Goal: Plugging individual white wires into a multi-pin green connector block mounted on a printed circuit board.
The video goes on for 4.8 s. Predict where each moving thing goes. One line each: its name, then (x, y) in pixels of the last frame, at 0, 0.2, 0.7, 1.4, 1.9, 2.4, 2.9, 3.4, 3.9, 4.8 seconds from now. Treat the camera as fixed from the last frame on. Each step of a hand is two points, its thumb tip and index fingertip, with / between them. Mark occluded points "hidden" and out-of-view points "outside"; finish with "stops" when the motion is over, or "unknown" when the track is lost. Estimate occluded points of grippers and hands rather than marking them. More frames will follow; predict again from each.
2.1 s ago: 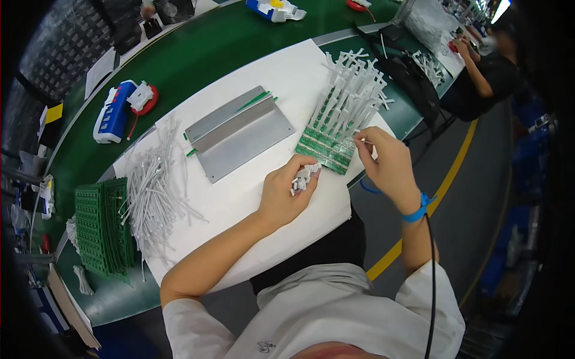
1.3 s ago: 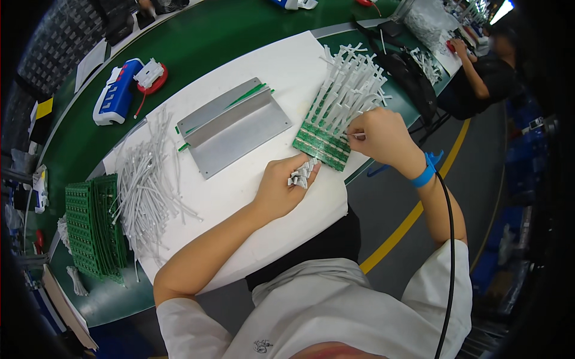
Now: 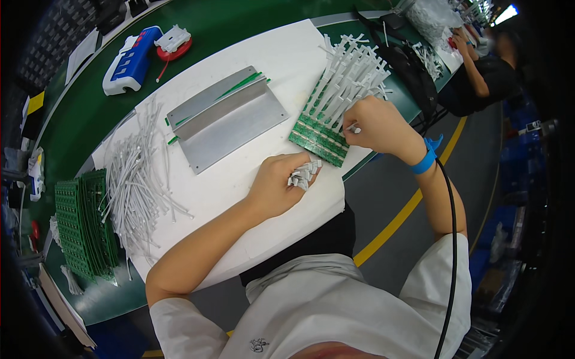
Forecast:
bundle of white wires: (305, 174) (305, 174) (305, 175) (291, 161) (307, 177) (328, 174) (332, 175) (327, 177) (306, 171) (302, 162)
white flat wire: (353, 128) (353, 129) (354, 130) (352, 125) (365, 116) (349, 153) (344, 155) (347, 155) hidden hidden
left hand: (318, 169)/(302, 176) (318, 170)/(302, 176) (317, 172)/(301, 177) (304, 154)/(305, 151) (310, 170)/(301, 167) (317, 166)/(318, 162) (317, 168)/(320, 162) (326, 172)/(329, 160) (292, 141)/(325, 144) (327, 158)/(329, 164)
right hand: (354, 133)/(351, 130) (353, 131)/(351, 129) (354, 133)/(352, 131) (350, 134)/(349, 130) (355, 148)/(371, 126) (337, 162)/(348, 152) (340, 164)/(345, 152) (347, 158)/(351, 152) (319, 166)/(321, 156) (374, 143)/(373, 141)

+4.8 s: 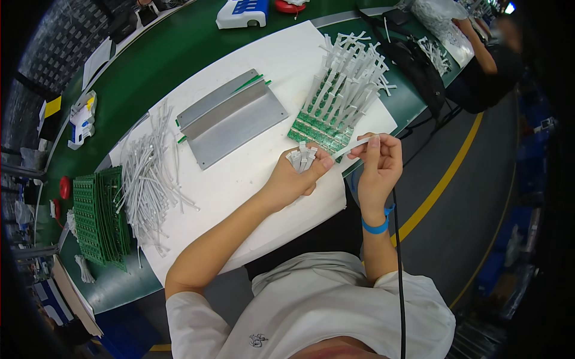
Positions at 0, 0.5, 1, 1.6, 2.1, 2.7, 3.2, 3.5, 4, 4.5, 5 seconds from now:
bundle of white wires: (302, 159) (313, 194) (288, 162) (311, 185) (313, 186) (313, 185) (292, 155) (278, 139) (277, 142) (268, 137) (310, 170)
white flat wire: (353, 145) (338, 165) (359, 149) (362, 127) (358, 129) (353, 118) (362, 125) (356, 128) hidden hidden hidden
white flat wire: hidden hidden hidden hidden hidden hidden hidden hidden (296, 141) (307, 145) (317, 112)
left hand: (325, 154)/(329, 161) (315, 174)/(328, 165) (316, 163)/(309, 156) (326, 184)/(304, 185) (326, 186)/(306, 186) (327, 184)/(307, 186) (305, 158)/(299, 149) (287, 138)/(293, 139) (290, 137)/(293, 143) (284, 131)/(284, 133) (317, 167)/(307, 161)
right hand: (372, 138)/(371, 136) (339, 167)/(342, 154) (349, 151)/(347, 146) (362, 132)/(360, 129) (359, 133)/(357, 129) (354, 130)/(354, 127) (358, 134)/(355, 131) (361, 137)/(357, 127) (299, 149)/(300, 135) (315, 128)/(312, 124) (314, 110)/(314, 106)

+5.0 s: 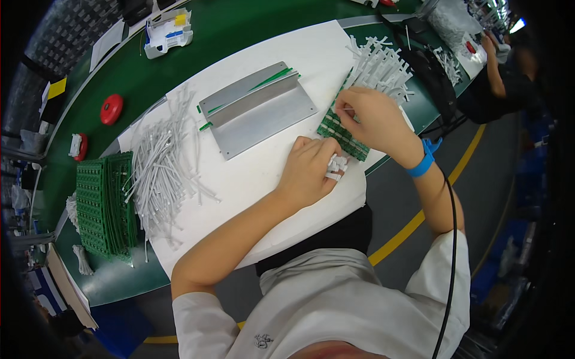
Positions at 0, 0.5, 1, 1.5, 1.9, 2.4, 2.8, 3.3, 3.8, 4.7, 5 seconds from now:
bundle of white wires: (336, 167) (345, 181) (347, 180) (349, 182) (347, 181) (348, 182) (347, 181) (346, 182) (321, 152) stops
left hand: (343, 164)/(335, 158) (338, 180)/(337, 175) (346, 179)/(339, 176) (344, 181)/(339, 177) (345, 180)/(339, 176) (345, 181)/(339, 176) (348, 177)/(337, 177) (342, 180)/(337, 177) (320, 152)/(314, 145) (314, 141)/(313, 137) (315, 143)/(315, 137)
right hand: (345, 108)/(344, 105) (341, 113)/(341, 110) (338, 113)/(340, 108) (340, 113)/(342, 109) (341, 112)/(341, 109) (341, 113)/(342, 109) (339, 114)/(341, 109) (338, 114)/(340, 110) (347, 147)/(354, 133) (333, 145)/(339, 133) (332, 147)/(336, 131)

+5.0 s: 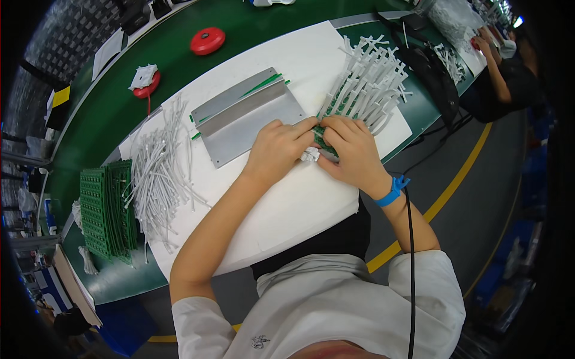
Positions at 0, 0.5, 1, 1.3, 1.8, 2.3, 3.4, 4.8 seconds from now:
bundle of white wires: (311, 154) (293, 150) (294, 157) (294, 152) (291, 147) (288, 149) (311, 176) (326, 180)
white flat wire: hidden hidden (308, 157) (322, 155) (343, 141) (337, 149) (342, 120) (335, 109)
left hand: (306, 149)/(304, 144) (305, 153)/(299, 137) (299, 136)/(309, 152) (304, 134)/(316, 147) (310, 139)/(319, 143) (307, 134)/(314, 146) (329, 172)/(309, 173) (317, 185)/(320, 174)
right hand: (322, 153)/(326, 137) (319, 162)/(325, 144) (306, 162)/(311, 157) (341, 140)/(344, 144) (360, 137)/(360, 142) (344, 162)/(349, 144) (339, 121)/(341, 120) (335, 123)/(334, 112)

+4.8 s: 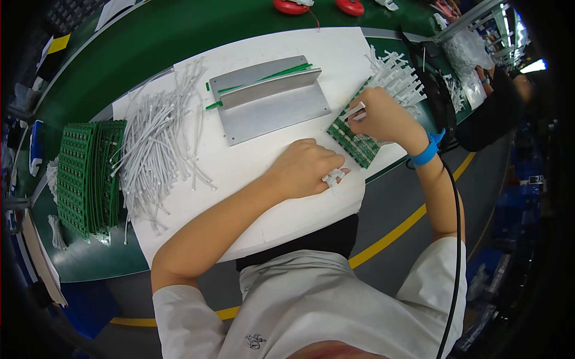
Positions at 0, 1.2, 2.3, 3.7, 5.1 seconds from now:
bundle of white wires: (334, 177) (326, 152) (327, 150) (317, 153) (314, 137)
left hand: (324, 181)/(330, 170) (332, 155)/(327, 141) (315, 147)/(328, 139) (303, 112)/(340, 123) (333, 129)/(332, 144)
right hand: (353, 124)/(353, 114) (342, 163)/(354, 142) (330, 167)/(349, 143) (332, 149)/(340, 134) (342, 139)/(341, 137)

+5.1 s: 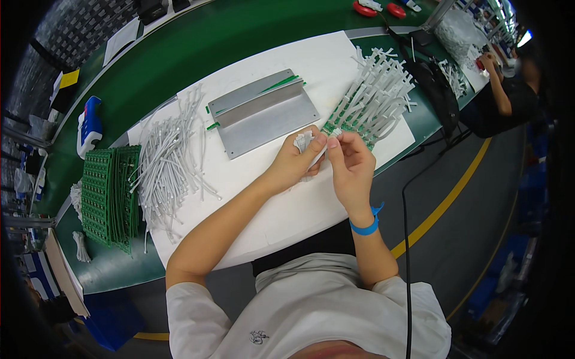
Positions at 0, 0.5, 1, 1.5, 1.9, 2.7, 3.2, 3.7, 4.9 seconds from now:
bundle of white wires: (305, 143) (303, 143) (302, 150) (308, 168) (311, 164) (313, 190) (285, 138) (306, 151) (322, 164)
white flat wire: (323, 148) (329, 137) (357, 144) (365, 137) (358, 127) (355, 124) (355, 125) (354, 125) hidden
left hand: (321, 132)/(324, 147) (323, 140)/(316, 136) (307, 137)/(308, 107) (316, 152)/(327, 140) (324, 163)/(316, 156) (320, 173)/(314, 170) (306, 130)/(299, 134) (322, 145)/(308, 147) (320, 163)/(314, 154)
right hand: (330, 141)/(330, 139) (329, 141)/(328, 139) (363, 131)/(357, 129) (358, 136)/(357, 133) (356, 129)/(356, 127) (355, 131)/(354, 128) (355, 131)/(354, 128) (355, 130)/(353, 127) (354, 149)/(364, 135)

